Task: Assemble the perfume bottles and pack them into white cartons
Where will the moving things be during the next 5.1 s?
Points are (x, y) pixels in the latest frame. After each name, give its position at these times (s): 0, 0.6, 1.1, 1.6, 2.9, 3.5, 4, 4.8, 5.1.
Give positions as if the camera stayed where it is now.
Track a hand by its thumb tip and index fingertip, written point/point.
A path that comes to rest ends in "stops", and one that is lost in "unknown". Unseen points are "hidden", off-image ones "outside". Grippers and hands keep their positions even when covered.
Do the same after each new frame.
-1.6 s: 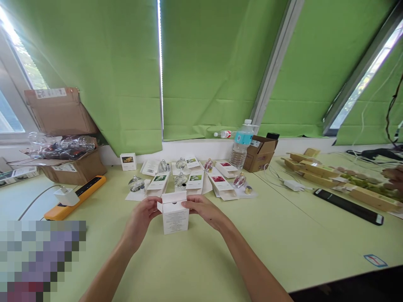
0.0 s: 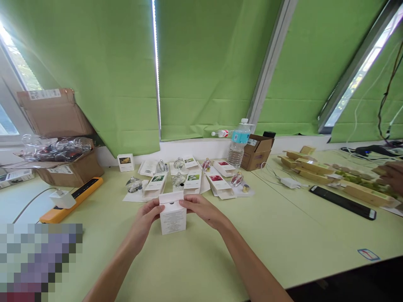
right hand: (181, 201)/(176, 207) (183, 200)/(177, 192) (182, 205)/(176, 195) (182, 205)/(176, 202) stops

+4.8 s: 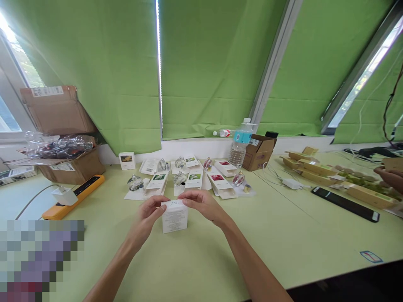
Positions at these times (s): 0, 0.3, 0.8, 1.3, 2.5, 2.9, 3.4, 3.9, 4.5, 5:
left hand: (167, 204)/(170, 203) (167, 205)/(169, 202) (167, 205)/(170, 202) (167, 206)/(169, 202) (168, 206)/(171, 202) (168, 206)/(170, 202) (163, 198)/(168, 203) (163, 202)/(168, 204) (169, 209)/(175, 197) (175, 215)/(175, 211)
right hand: (184, 201)/(179, 199) (184, 202)/(179, 200) (184, 202)/(179, 200) (184, 204)/(179, 200) (184, 204)/(179, 200) (183, 202)/(178, 200) (189, 194)/(191, 210) (188, 197)/(186, 211) (183, 200)/(178, 206) (180, 231)/(169, 211)

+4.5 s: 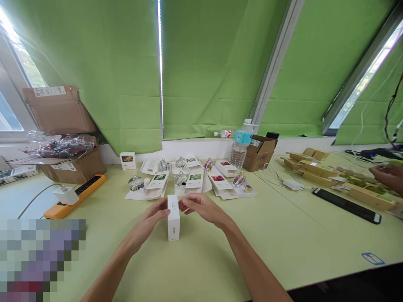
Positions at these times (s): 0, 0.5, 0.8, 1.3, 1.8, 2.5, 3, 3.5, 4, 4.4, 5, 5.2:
white carton with yellow flower picture: (173, 218) (174, 220) (174, 217) (175, 217) (163, 218) (131, 212) (133, 212) (124, 215) (109, 201) (110, 189) (118, 172) (123, 168)
left hand: (170, 209)/(176, 197) (176, 215)/(176, 211) (176, 218)/(176, 208) (175, 225)/(177, 209) (165, 227)/(168, 212) (137, 217)/(137, 207) (145, 211)/(143, 194) (127, 215)/(130, 196) (107, 205)/(112, 187) (109, 195)/(113, 178) (119, 177)/(120, 167) (124, 172)/(123, 165)
right hand: (185, 200)/(179, 207) (181, 231)/(170, 211) (181, 230)/(173, 214) (183, 227)/(174, 213) (182, 226)/(178, 217) (182, 220)/(178, 215) (182, 219)/(178, 215) (181, 221)/(178, 216) (177, 221)/(176, 224) (175, 224)/(174, 227) stops

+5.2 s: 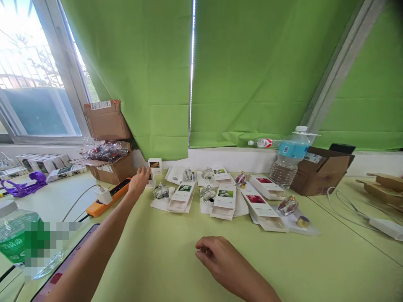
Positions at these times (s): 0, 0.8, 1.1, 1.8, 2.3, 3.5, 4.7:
white carton with yellow flower picture: (150, 177) (156, 169) stops
left hand: (150, 178)/(150, 171) (156, 172)/(157, 164) (157, 170)/(158, 163) (162, 172)/(157, 159) (168, 169)/(159, 154) (198, 241)/(186, 249) (198, 243)/(186, 250)
right hand: (201, 251)/(199, 258) (200, 263)/(196, 263) (199, 268)/(197, 264) (200, 260)/(198, 261) (203, 249)/(202, 254) (246, 234)/(243, 238) (249, 234)/(250, 232)

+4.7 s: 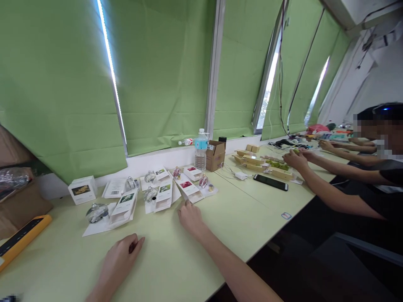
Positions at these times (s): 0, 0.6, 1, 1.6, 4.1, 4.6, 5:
white carton with pink flower picture: (190, 189) (191, 193) (191, 196) (194, 203) hidden (157, 232) (155, 230)
round pink perfume bottle: (203, 182) (204, 184) (203, 187) (204, 191) hidden (177, 233) (176, 234)
gold perfume cap: (211, 188) (211, 189) (211, 191) (211, 194) hidden (186, 252) (183, 254)
white paper sheet: (203, 194) (206, 195) (205, 200) (205, 206) hidden (166, 266) (165, 266)
left hand: (143, 240)/(133, 253) (143, 240)/(133, 254) (142, 241)/(134, 254) (143, 241)/(134, 255) (149, 259)/(151, 252) (144, 245)/(145, 250) (146, 243)/(150, 224)
right hand: (182, 211)/(184, 209) (180, 215)/(182, 214) (181, 222)/(183, 220) (184, 234)/(188, 230) unknown

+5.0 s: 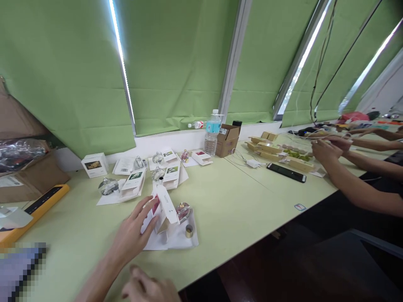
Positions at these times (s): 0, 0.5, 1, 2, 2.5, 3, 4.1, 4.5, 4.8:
white carton with pink flower picture: (163, 207) (161, 210) (160, 209) (160, 208) (160, 208) (160, 208) (149, 208) (152, 208) (153, 208)
round pink perfume bottle: (183, 212) (184, 211) (184, 199) (187, 195) stops
gold perfume cap: (189, 231) (189, 231) (189, 231) (198, 211) (207, 202) stops
white paper sheet: (173, 238) (173, 238) (167, 241) (166, 239) (164, 239) (159, 240) (150, 239) (154, 241) (155, 240)
left hand: (154, 218)/(158, 201) (149, 219)/(149, 205) (148, 221)/(150, 206) (146, 221)/(150, 209) (149, 223)/(152, 212) (148, 226)/(150, 220) (139, 210)/(141, 214) (142, 208)/(142, 210) (141, 203)/(140, 216)

